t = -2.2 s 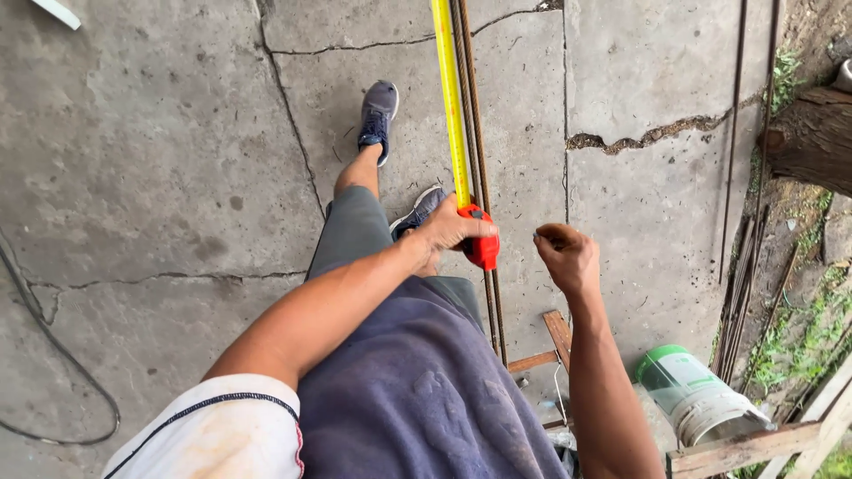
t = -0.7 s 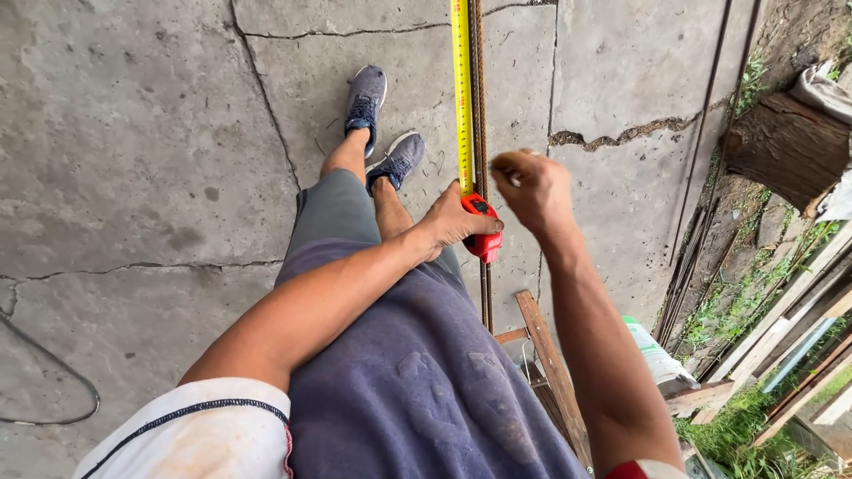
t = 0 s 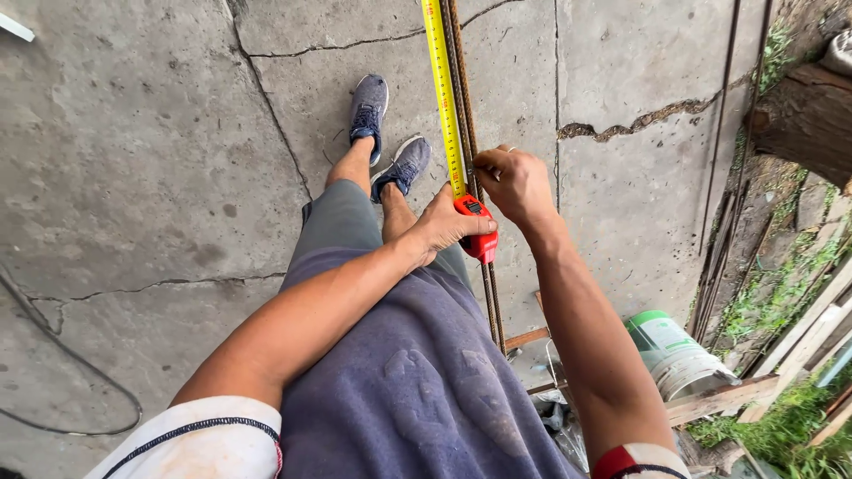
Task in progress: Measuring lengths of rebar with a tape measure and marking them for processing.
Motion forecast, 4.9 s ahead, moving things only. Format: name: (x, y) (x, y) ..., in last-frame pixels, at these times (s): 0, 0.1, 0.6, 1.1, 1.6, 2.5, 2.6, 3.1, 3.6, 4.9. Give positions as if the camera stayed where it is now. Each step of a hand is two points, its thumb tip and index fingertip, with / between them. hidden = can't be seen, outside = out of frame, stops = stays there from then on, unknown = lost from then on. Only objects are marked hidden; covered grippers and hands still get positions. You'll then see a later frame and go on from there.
red tape measure with yellow blade: (477, 230) (477, 229) (477, 228) (471, 203) (457, 85) (457, 79) (456, 80) (455, 81) (455, 84) (452, 76)
small blue chalk piece: (477, 165) (478, 163) (496, 167) (507, 157) (481, 24) (442, 1) outside outside outside (521, 30)
left hand: (493, 223)/(469, 201) (494, 222)/(469, 201) (494, 221)/(470, 200) (491, 195)/(467, 171) (478, 71)/(451, 59) (477, 65)/(448, 51) (473, 68)/(446, 54) (475, 68)/(446, 56) (474, 66)/(445, 56) (476, 54)/(447, 42)
right hand: (479, 172)/(476, 164) (481, 171)/(478, 164) (495, 172)/(493, 164) (511, 161)/(509, 153) (483, 36)/(480, 23) (449, 12)/(446, 0) (463, 12)/outside (478, 13)/(477, 0) (470, 5)/outside (523, 33)/(523, 22)

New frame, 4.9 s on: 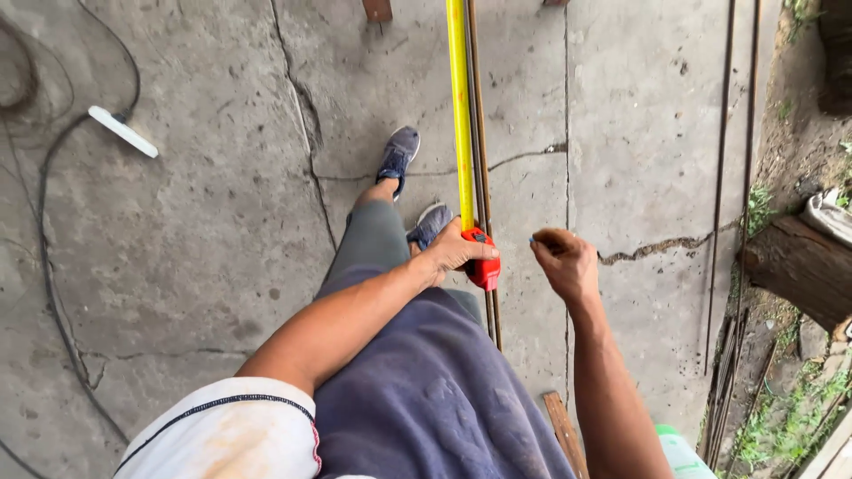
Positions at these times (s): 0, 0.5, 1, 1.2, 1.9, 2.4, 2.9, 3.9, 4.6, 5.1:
red tape measure with yellow blade: (482, 259) (471, 158) (470, 154) (471, 154) (470, 152) (472, 151) (472, 154) (472, 156) (459, 33) (454, 8)
small blue chalk piece: (532, 239) (493, 112) (467, 86) (479, 84) (479, 83) (477, 80) (488, 89) (558, 197) (528, 27) outside
left hand: (500, 252)/(480, 232) (489, 148)/(468, 139) (487, 144)/(467, 133) (487, 144)/(468, 133) (487, 143)/(464, 135) (488, 144)/(465, 136) (489, 142)/(466, 135) (491, 143)/(469, 135) (475, 13)/(454, 20) outside
right hand: (534, 242)/(534, 235) (494, 118)/(495, 109) (468, 89)/(466, 81) (479, 91)/(478, 84) (483, 90)/(481, 81) (479, 88)/(479, 78) (487, 93)/(487, 83) (557, 196)/(565, 194) (528, 29)/(536, 23) outside

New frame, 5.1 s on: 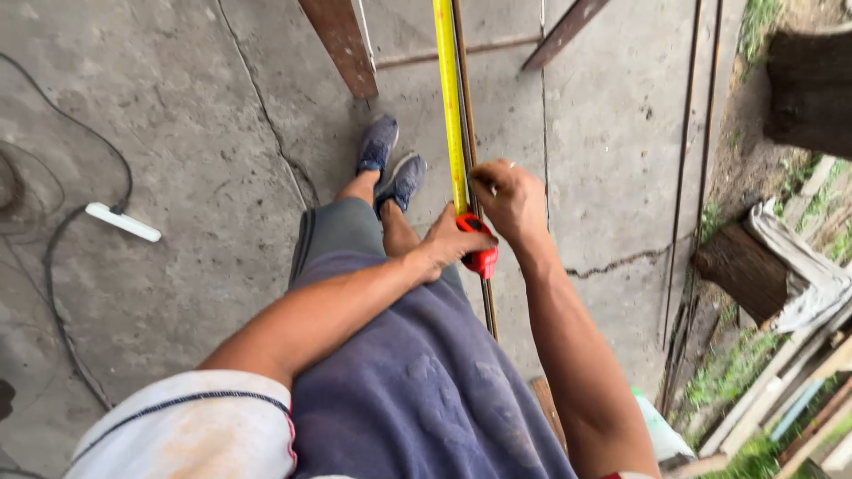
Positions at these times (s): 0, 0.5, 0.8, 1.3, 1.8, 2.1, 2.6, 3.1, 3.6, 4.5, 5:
red tape measure with yellow blade: (478, 246) (479, 245) (481, 244) (481, 244) (481, 244) (482, 244) (478, 243) (471, 187) (458, 131) stops
small blue chalk piece: (471, 178) (476, 174) (483, 169) (479, 170) (480, 170) (478, 167) (525, 235) (536, 202) (461, 21) (450, 14) (479, 9)
left hand: (495, 243)/(471, 220) (496, 241)/(472, 221) (495, 241)/(473, 221) (496, 240)/(471, 221) (497, 240)/(471, 221) (497, 239)/(471, 221) (496, 237)/(470, 219) (490, 184)/(462, 166) (478, 119)/(452, 105) (474, 119)/(452, 104) (470, 120)/(448, 106)
right hand: (471, 181)/(470, 176) (479, 178)/(477, 172) (486, 175)/(485, 168) (484, 175)/(483, 167) (484, 173)/(482, 165) (483, 170)/(483, 162) (524, 235)/(527, 229) (533, 208)/(537, 201) (463, 30)/(465, 15) (453, 22)/(454, 7) (474, 21)/(477, 9)

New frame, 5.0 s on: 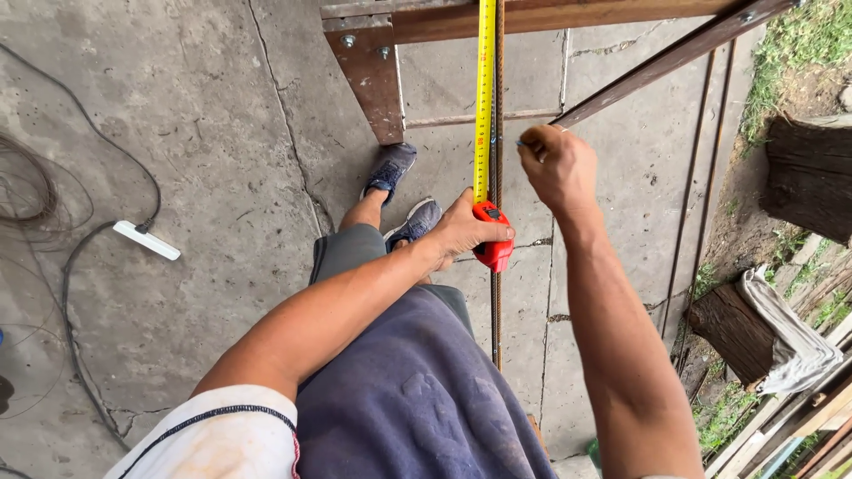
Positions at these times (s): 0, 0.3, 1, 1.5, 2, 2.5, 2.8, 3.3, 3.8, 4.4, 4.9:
red tape measure with yellow blade: (494, 237) (491, 242) (490, 221) (488, 111) (484, 105) (485, 100) (486, 101) (483, 111) (477, 102) (473, 111) (477, 105)
small blue chalk piece: (520, 144) (529, 182) (564, 288) (555, 46) outside outside outside outside outside outside (570, 2)
left hand: (505, 236)/(484, 215) (507, 238)/(485, 217) (515, 208)/(501, 196) (516, 106)/(490, 92) (506, 95)/(488, 82) (513, 85)/(493, 75) (513, 90)/(491, 80) (507, 96)/(487, 87) (501, 91)/(483, 77) (496, 98)/(479, 79) (505, 88)/(485, 72)
right hand: (515, 152)/(519, 143) (532, 184)/(535, 180) (568, 290)/(572, 286) (547, 63)/(556, 48) outside outside outside outside outside outside (566, 0)/outside

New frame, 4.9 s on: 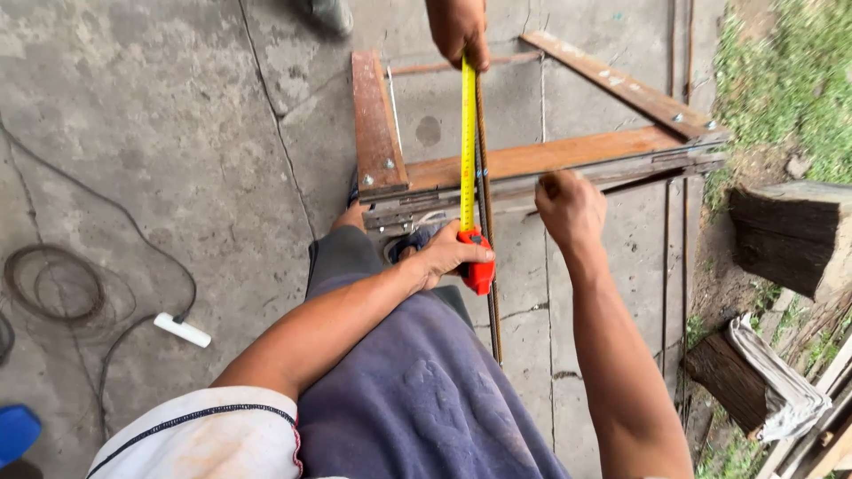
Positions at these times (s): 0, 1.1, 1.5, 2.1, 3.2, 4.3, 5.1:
red tape measure with yellow blade: (477, 261) (536, 240) (514, 241) (475, 185) (468, 93) (480, 249) (484, 250)
small blue chalk piece: (539, 188) (543, 264) (543, 262) (536, 256) (531, 246) (530, 258) (503, 70)
left hand: (497, 255)/(481, 231) (550, 220)/(524, 208) (534, 226)/(512, 203) (486, 155)/(465, 157) (481, 52)/(465, 61) (498, 240)/(476, 218) (502, 240)/(480, 221)
right hand: (536, 187)/(545, 183) (543, 264)/(545, 262) (543, 265)/(545, 261) (535, 261)/(537, 257) (529, 251)/(532, 245) (530, 261)/(535, 258) (503, 77)/(505, 67)

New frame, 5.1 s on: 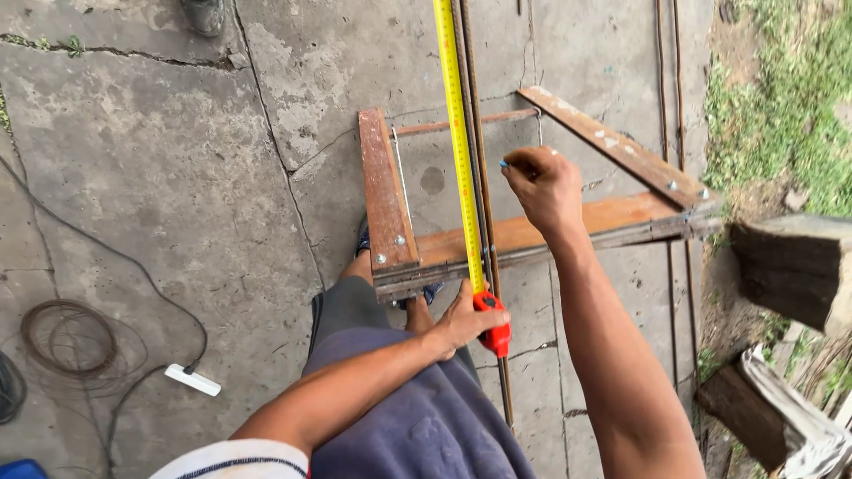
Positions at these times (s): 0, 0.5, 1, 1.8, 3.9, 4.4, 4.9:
small blue chalk piece: (505, 165) (471, 122) (485, 116) (498, 118) outside outside (561, 82)
right hand: (505, 171)/(507, 163) (471, 128)/(471, 120) (486, 121)/(484, 115) (498, 114)/(499, 120) outside outside (565, 88)/(564, 89)

